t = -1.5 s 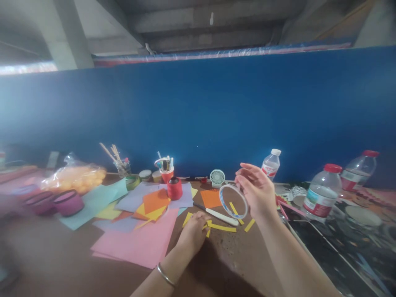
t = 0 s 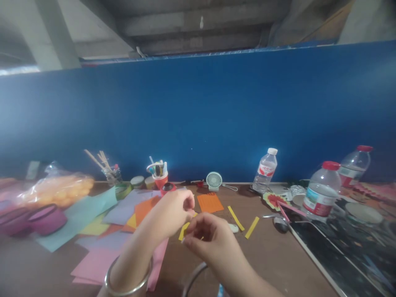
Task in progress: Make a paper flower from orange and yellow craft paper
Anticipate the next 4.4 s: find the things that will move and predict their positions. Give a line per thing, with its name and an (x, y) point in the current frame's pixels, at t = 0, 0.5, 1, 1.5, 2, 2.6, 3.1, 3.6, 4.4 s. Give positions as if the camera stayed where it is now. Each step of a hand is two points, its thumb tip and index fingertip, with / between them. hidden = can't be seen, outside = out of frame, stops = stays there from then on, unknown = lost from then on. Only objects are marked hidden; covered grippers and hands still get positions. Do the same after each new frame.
double-sided tape roll: (203, 282) (225, 279) (192, 263) (212, 249) (210, 250) (208, 242) (209, 241) (211, 242) (213, 243)
yellow paper strip: (192, 214) (185, 215) (195, 217) (198, 212) (199, 210) (201, 208) (202, 205) (205, 208) (205, 210)
left hand: (186, 213)/(190, 210) (172, 206)/(176, 206) (191, 216)/(196, 218) (194, 208)/(198, 207) (198, 205)/(201, 201) (199, 207)/(203, 202) (200, 198)/(202, 203) (204, 205)/(205, 210) (202, 205)/(204, 213)
right hand: (189, 241)/(189, 234) (196, 242)/(196, 236) (195, 222)/(198, 221) (202, 212)/(205, 213) (201, 213)/(205, 214) (201, 211)/(206, 213) (207, 207)/(212, 208) stops

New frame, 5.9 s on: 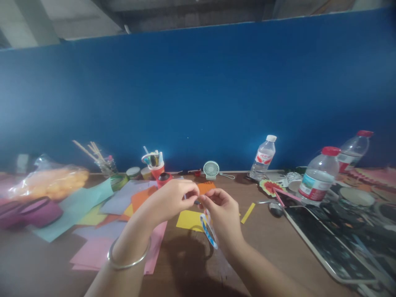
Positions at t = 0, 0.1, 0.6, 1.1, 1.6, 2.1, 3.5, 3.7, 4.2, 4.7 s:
double-sided tape roll: (209, 231) (209, 231) (209, 231) (208, 231) (208, 232) (207, 231) (209, 229) (210, 229) (202, 226) (204, 229)
left hand: (195, 196)/(196, 204) (195, 196)/(195, 204) (195, 196)/(196, 204) (197, 197)/(196, 205) (196, 194)/(195, 201) (192, 188)/(195, 198) (197, 191)/(196, 198) (197, 190)/(196, 196) (190, 184)/(192, 191) (191, 184)/(193, 191)
right hand: (202, 195)/(206, 196) (202, 195)/(206, 196) (202, 194)/(207, 196) (202, 195)/(206, 197) (201, 194)/(205, 194) (200, 194)/(205, 194) (201, 194)/(205, 193) (201, 194)/(203, 194) (199, 196)/(196, 205) (198, 197)/(197, 208)

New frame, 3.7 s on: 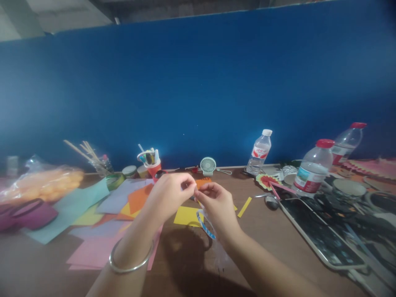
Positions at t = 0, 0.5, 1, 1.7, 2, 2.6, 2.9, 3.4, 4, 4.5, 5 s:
double-sided tape roll: (205, 225) (198, 222) (200, 225) (206, 222) (206, 223) (207, 225) (206, 224) (205, 224) (206, 222) (206, 221) (203, 219)
left hand: (192, 187)/(192, 193) (185, 181)/(187, 188) (186, 181)/(189, 188) (188, 183)/(190, 190) (188, 183)/(190, 190) (189, 182)/(190, 190) (189, 183)/(190, 191) (190, 181)/(193, 188) (193, 184)/(192, 179) (192, 180)/(192, 172) (192, 178)/(193, 170)
right hand: (196, 191)/(199, 190) (194, 193)/(192, 201) (194, 194)/(192, 205) (195, 196)/(196, 205) (194, 197)/(195, 205) (194, 196)/(193, 202) (194, 196)/(195, 204) (193, 195)/(195, 201) stops

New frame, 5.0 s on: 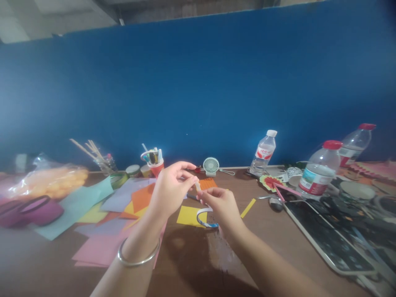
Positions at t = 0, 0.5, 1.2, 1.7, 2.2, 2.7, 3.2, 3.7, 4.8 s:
yellow paper strip: (198, 187) (199, 187) (199, 183) (199, 183) (198, 183) (198, 180) (200, 180) (204, 179) (201, 180)

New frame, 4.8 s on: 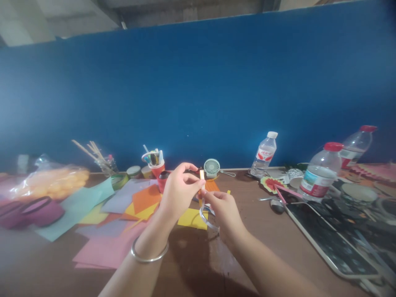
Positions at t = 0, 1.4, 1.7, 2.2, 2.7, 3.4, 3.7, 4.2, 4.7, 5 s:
double-sided tape roll: (209, 219) (206, 218) (204, 214) (206, 212) (208, 216) (207, 221) (204, 219) (205, 219) (205, 225) (204, 225)
yellow paper strip: (202, 181) (197, 178) (197, 178) (198, 176) (197, 175) (199, 173) (195, 173) (195, 175) (191, 177) (191, 183)
left hand: (204, 180)/(199, 172) (197, 172)/(191, 169) (197, 171)/(190, 170) (205, 182)/(199, 171) (202, 177)/(197, 170) (202, 177)/(197, 172) (200, 172)/(191, 168) (199, 173)/(197, 172) (190, 167)/(191, 171) (186, 163)/(185, 164)
right hand: (203, 188)/(199, 200) (199, 192)/(195, 206) (199, 193)/(195, 205) (202, 191)/(197, 200) (204, 193)/(198, 200) (204, 190)/(199, 200) (202, 191)/(198, 200) (202, 192)/(199, 203) (200, 196)/(197, 206) (199, 196)/(195, 207)

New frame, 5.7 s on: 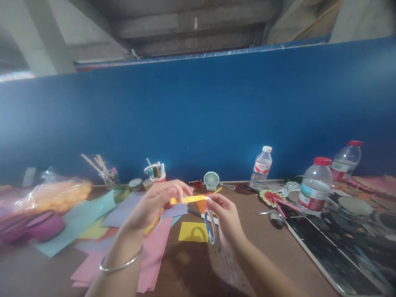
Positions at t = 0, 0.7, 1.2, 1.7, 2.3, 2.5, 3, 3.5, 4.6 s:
double-sided tape roll: (210, 227) (212, 232) (211, 230) (213, 233) (208, 236) (216, 226) (213, 231) (217, 244) (222, 243)
yellow paper strip: (188, 200) (197, 208) (186, 219) (189, 219) (198, 215) (200, 214) (203, 235) (202, 259) (205, 253)
black-handled scissors: (272, 213) (272, 213) hidden hidden (233, 199) (229, 202) (225, 210) (223, 210) (230, 212)
left hand: (178, 184)/(183, 202) (199, 210)/(198, 214) (205, 202)/(204, 203) (210, 203)/(207, 201) (212, 204)/(212, 196) (211, 197)/(210, 194) (213, 216)/(210, 214) (217, 245)/(214, 243) (213, 234)/(209, 220)
right hand: (207, 198)/(206, 199) (202, 208)/(200, 207) (232, 199)/(228, 197) unknown

